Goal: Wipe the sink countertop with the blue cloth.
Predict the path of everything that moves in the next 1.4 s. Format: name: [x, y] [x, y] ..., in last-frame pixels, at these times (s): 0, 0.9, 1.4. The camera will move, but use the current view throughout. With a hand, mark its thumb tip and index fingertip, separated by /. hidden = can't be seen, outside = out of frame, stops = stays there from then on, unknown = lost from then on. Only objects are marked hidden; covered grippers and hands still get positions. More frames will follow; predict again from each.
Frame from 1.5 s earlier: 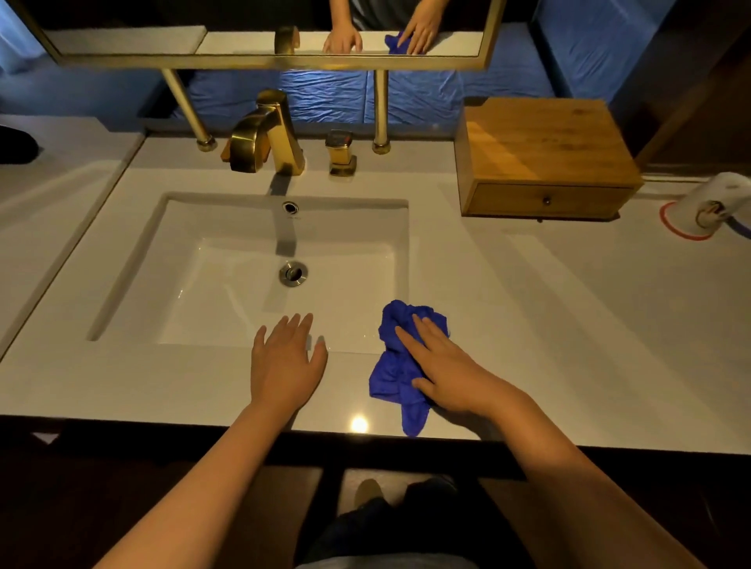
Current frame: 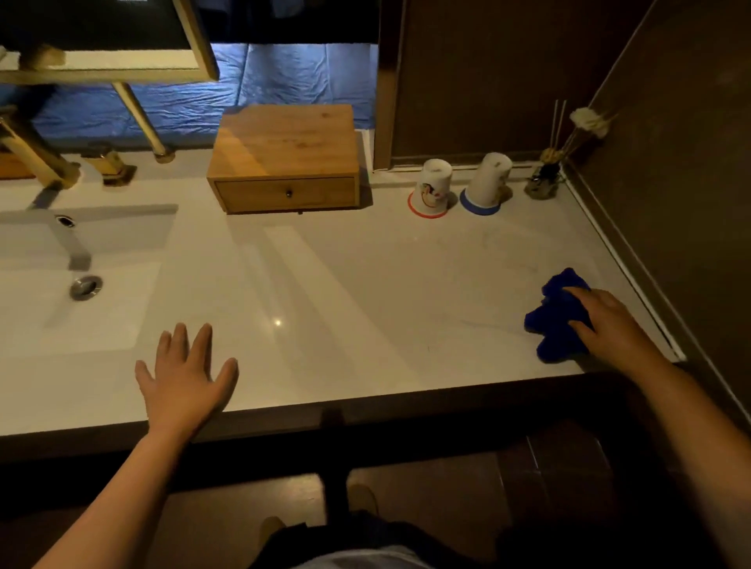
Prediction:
blue cloth: [561, 314] [522, 325] [524, 332]
left hand: [230, 359]/[207, 328] [230, 359]/[206, 328] [213, 353]/[204, 345]
right hand: [575, 325]/[567, 290] [507, 355]/[510, 300] [401, 343]/[398, 309]

